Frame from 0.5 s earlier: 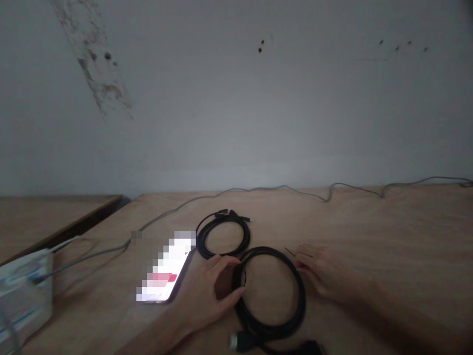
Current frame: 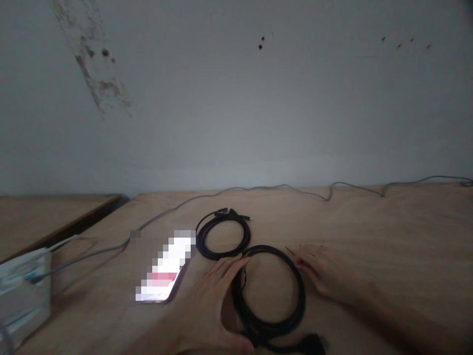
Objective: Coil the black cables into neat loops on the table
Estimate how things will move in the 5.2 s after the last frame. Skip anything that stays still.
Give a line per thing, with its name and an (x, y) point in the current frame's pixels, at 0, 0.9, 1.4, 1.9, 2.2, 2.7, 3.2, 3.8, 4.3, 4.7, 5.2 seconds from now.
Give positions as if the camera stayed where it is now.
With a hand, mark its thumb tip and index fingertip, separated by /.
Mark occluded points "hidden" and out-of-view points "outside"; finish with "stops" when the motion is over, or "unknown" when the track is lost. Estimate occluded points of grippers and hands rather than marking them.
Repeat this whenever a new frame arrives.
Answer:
left hand: outside/(249, 260) (244, 339)/(247, 265) (247, 340)/(247, 256) (249, 340)/(249, 256) (248, 340)/(248, 256) (246, 339)/(247, 258) (248, 338)/(248, 258) stops
right hand: (299, 265)/(290, 261) (300, 262)/(295, 268) (298, 258)/(293, 263) (292, 260)/(288, 249) (306, 266)/(292, 264) unknown

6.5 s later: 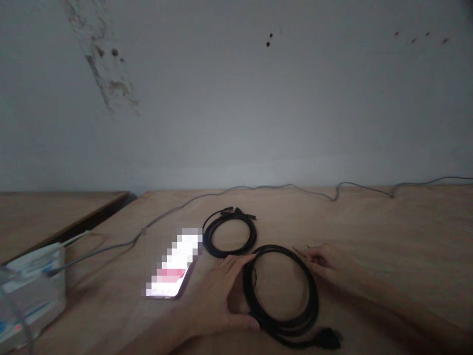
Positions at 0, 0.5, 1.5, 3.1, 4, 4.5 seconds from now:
coiled black cable: (281, 290) (282, 290) (281, 289) (283, 266) (287, 277) hidden
left hand: (260, 334)/(256, 258) (261, 331)/(255, 255) (245, 275)/(248, 269) (232, 255)/(230, 237) (226, 265)/(233, 236) (229, 264)/(231, 236)

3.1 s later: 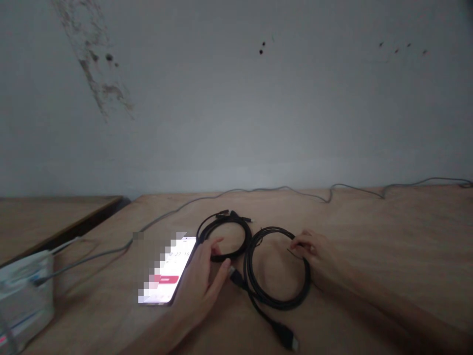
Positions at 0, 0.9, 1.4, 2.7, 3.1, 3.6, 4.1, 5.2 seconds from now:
coiled black cable: (277, 268) (281, 280) hidden (273, 236) (273, 236) (273, 236) (282, 234) (287, 235)
thin black twist tie: (293, 253) (293, 253) hidden (302, 260) (299, 265) (311, 283) stops
left hand: (226, 259)/(224, 241) (220, 269)/(227, 240) (224, 268)/(225, 239) (228, 273)/(233, 255) (229, 273)/(233, 256) (229, 273)/(234, 256) (225, 270)/(231, 256) (231, 266)/(238, 260)
right hand: (295, 245)/(291, 253) (315, 259)/(301, 259) unknown

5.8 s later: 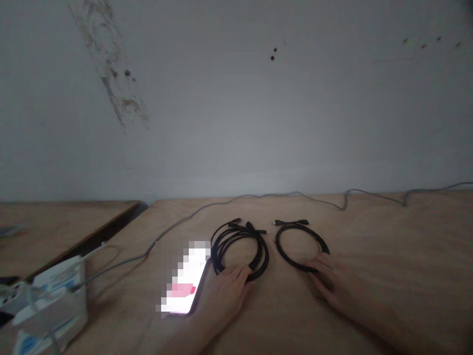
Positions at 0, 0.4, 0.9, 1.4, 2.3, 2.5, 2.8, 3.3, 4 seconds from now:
coiled black cable: (242, 253) (237, 248) (272, 294) (273, 296) (300, 341) (302, 344) (298, 342) (290, 334) (291, 337)
thin black twist tie: (328, 299) (328, 299) (328, 299) (328, 299) (328, 299) (328, 299) (328, 299) (329, 277) (321, 277)
thin black twist tie: hidden hidden hidden (376, 303) (376, 303) (368, 299) (357, 293) (342, 286) (333, 291)
left hand: (250, 281)/(252, 276) (238, 263)/(241, 265) (284, 342)/(280, 337) (252, 273)/(251, 263) (268, 302)/(271, 272) (274, 307)/(274, 271) (266, 298)/(272, 275) (260, 291)/(266, 276) (260, 291)/(265, 277)
right hand: (314, 274)/(301, 265) (312, 271)/(302, 265) (320, 265)/(308, 258) (304, 283)/(301, 267) (303, 284)/(298, 279) (317, 262)/(314, 267) (331, 289)/(329, 282) (331, 279)/(333, 283) (331, 277)/(333, 284)

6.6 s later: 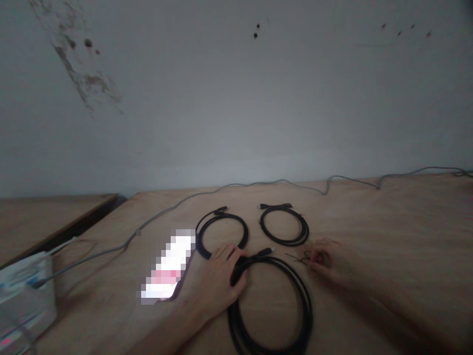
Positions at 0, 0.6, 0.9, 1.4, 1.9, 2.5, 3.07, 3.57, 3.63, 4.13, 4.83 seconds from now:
thin black twist tie: (296, 257) (298, 239) (295, 240) (296, 247) (289, 264) (286, 268) (285, 268) (285, 269) (285, 269) (285, 271) (285, 275)
left hand: (243, 272)/(249, 260) (243, 271)/(249, 260) (244, 269)/(249, 258) (242, 263)/(247, 258) (241, 261)/(245, 255) (243, 262)/(249, 255) (243, 263)/(249, 256) (244, 263)/(249, 256) (244, 263)/(249, 256) (243, 262)/(251, 255) (253, 276)/(263, 256)
right hand: (308, 261)/(316, 267) (306, 246)/(309, 253) (304, 245)/(305, 254) (305, 246)/(303, 252) (304, 254)/(301, 259) (294, 260)/(293, 264) (293, 257)/(289, 260) (292, 257)/(290, 259) (292, 257)/(291, 259) (291, 259)/(290, 262) (295, 270)/(286, 264)

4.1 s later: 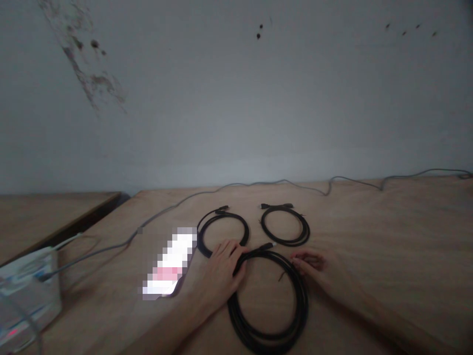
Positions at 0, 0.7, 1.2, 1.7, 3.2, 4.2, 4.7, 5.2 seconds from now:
coiled black cable: (268, 302) (269, 303) (269, 302) (269, 302) (268, 296) (265, 287) stops
left hand: (244, 261)/(251, 254) (254, 275)/(263, 255) (252, 274)/(263, 256) (252, 274)/(262, 254) (253, 260)/(258, 251) (249, 251)/(257, 245) (251, 252)/(254, 249) (250, 239)/(251, 242)
right hand: (292, 258)/(290, 261) (295, 270)/(286, 263) (290, 281)/(278, 276) (287, 263)/(281, 267) (288, 258)/(284, 260) (286, 254)/(282, 255) (285, 255)/(282, 257) (286, 258)/(284, 260)

